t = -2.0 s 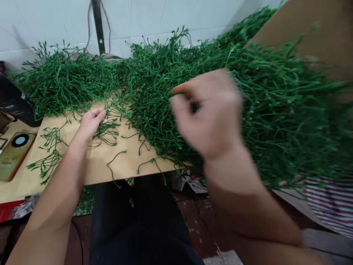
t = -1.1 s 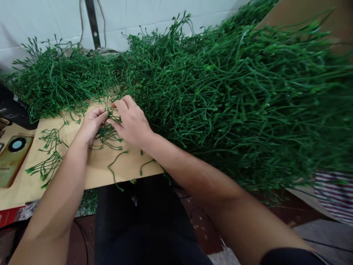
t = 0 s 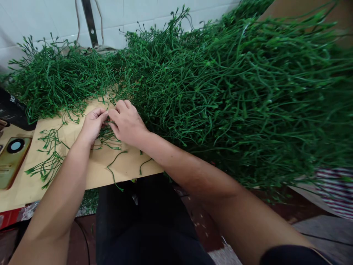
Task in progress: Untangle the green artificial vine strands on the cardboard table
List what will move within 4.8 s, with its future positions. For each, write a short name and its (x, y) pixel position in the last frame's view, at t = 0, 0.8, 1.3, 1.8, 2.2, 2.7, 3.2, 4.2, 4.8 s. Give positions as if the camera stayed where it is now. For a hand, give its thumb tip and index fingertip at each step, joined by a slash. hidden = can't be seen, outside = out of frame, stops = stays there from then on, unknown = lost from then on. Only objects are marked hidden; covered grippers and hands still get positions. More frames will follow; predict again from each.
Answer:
small tangled bunch of green vine strands: (106, 132) (104, 131) (94, 126) (107, 130) (109, 130) (111, 129) (112, 129) (101, 127) (105, 131)
left hand: (110, 113)/(107, 116) (103, 110)/(101, 114) (82, 110)/(80, 110) (107, 108)/(103, 117) (114, 110)/(108, 120) (116, 112)/(110, 120) (114, 116)/(113, 120) (99, 110)/(98, 118) (110, 114)/(107, 119)
right hand: (111, 122)/(110, 117) (107, 131)/(106, 133) (99, 156)/(102, 163) (163, 101)/(158, 91) (112, 120)/(119, 123) (115, 117)/(121, 124) (119, 118)/(119, 119) (245, 65)/(216, 94) (99, 124)/(110, 124)

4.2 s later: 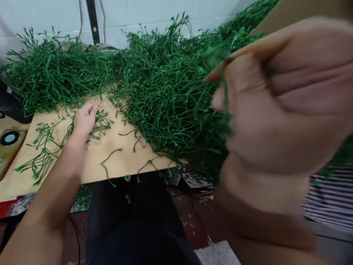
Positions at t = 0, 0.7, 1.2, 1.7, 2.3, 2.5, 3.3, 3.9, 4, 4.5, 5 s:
small tangled bunch of green vine strands: (98, 124) (101, 128) (101, 127) (101, 128) (102, 128) (103, 126) (107, 129) stops
left hand: (97, 107)/(96, 114) (108, 111)/(104, 116) (107, 107)/(103, 114) unknown
right hand: (227, 71)/(203, 96) (96, 120)/(106, 121) (107, 113)/(111, 120) (108, 118)/(109, 128) (108, 115)/(114, 123) (112, 113)/(113, 120) (106, 116)/(111, 117) (114, 114)/(118, 118) (112, 115)/(117, 119) (107, 115)/(117, 121) (112, 118)/(113, 122)

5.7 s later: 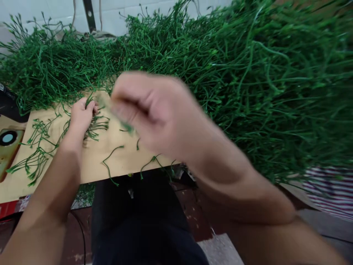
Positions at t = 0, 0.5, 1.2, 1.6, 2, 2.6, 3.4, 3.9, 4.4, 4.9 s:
small tangled bunch of green vine strands: (103, 127) (101, 126) (92, 127) (105, 120) (102, 120) (101, 116) (103, 118) (98, 114) (102, 116) (102, 119)

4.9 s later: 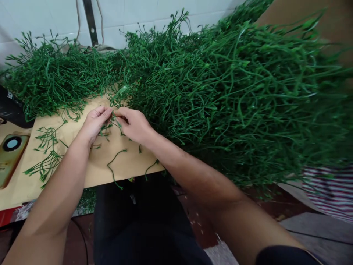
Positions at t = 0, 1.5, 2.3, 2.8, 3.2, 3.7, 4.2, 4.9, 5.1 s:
small tangled bunch of green vine strands: (109, 124) (107, 123) (103, 126) (68, 137) (68, 137) (68, 137) (82, 126) (99, 129) (100, 129)
left hand: (113, 107)/(111, 115) (107, 102)/(107, 109) (104, 103)/(101, 111) (105, 100)/(105, 108) (163, 152)/(166, 156) (94, 160)/(97, 159) (81, 132)/(77, 128) (98, 123)/(94, 122) (99, 121)/(96, 119)
right hand: (116, 119)/(116, 124) (112, 120)/(110, 125) (105, 132)/(107, 140) (160, 87)/(156, 104) unknown

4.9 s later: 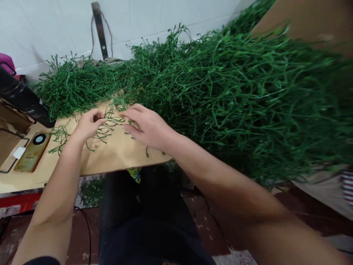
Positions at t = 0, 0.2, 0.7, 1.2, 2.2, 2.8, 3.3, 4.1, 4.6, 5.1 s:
small tangled bunch of green vine strands: (105, 125) (105, 125) (109, 125) (110, 125) (108, 127) (107, 127) (111, 128) (104, 126) stops
left hand: (105, 121)/(102, 120) (106, 119)/(104, 119) (109, 120)/(107, 121) (107, 124)/(108, 125) (107, 121)/(108, 123) (110, 119)/(109, 122) (109, 122)/(109, 125) (108, 115)/(107, 119) (108, 115)/(112, 117) (101, 111)/(102, 111)
right hand: (125, 127)/(120, 120) (114, 121)/(112, 112) (114, 120)/(117, 123) (119, 119)/(121, 126) unknown

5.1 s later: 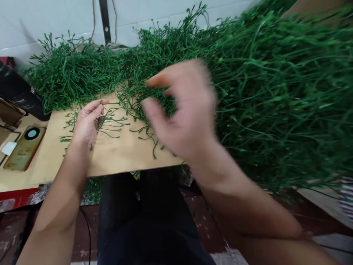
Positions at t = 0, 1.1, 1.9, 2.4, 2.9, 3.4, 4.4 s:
small tangled bunch of green vine strands: (109, 122) (108, 120) (114, 118) (99, 118) (104, 120) (104, 122) (107, 120)
forked green vine sprig: hidden (113, 116) (120, 120) (117, 135) hidden hidden hidden
left hand: (103, 104)/(104, 104) (105, 113)/(106, 117) (113, 113)/(113, 115) (94, 111)/(95, 118) (107, 110)/(108, 118) (105, 102)/(104, 117) (106, 105)/(102, 116)
right hand: (125, 110)/(128, 97) (113, 114)/(116, 123) (122, 126)/(127, 135) (132, 130)/(144, 149) (160, 99)/(169, 72) (111, 114)/(112, 118) (113, 109)/(112, 103)

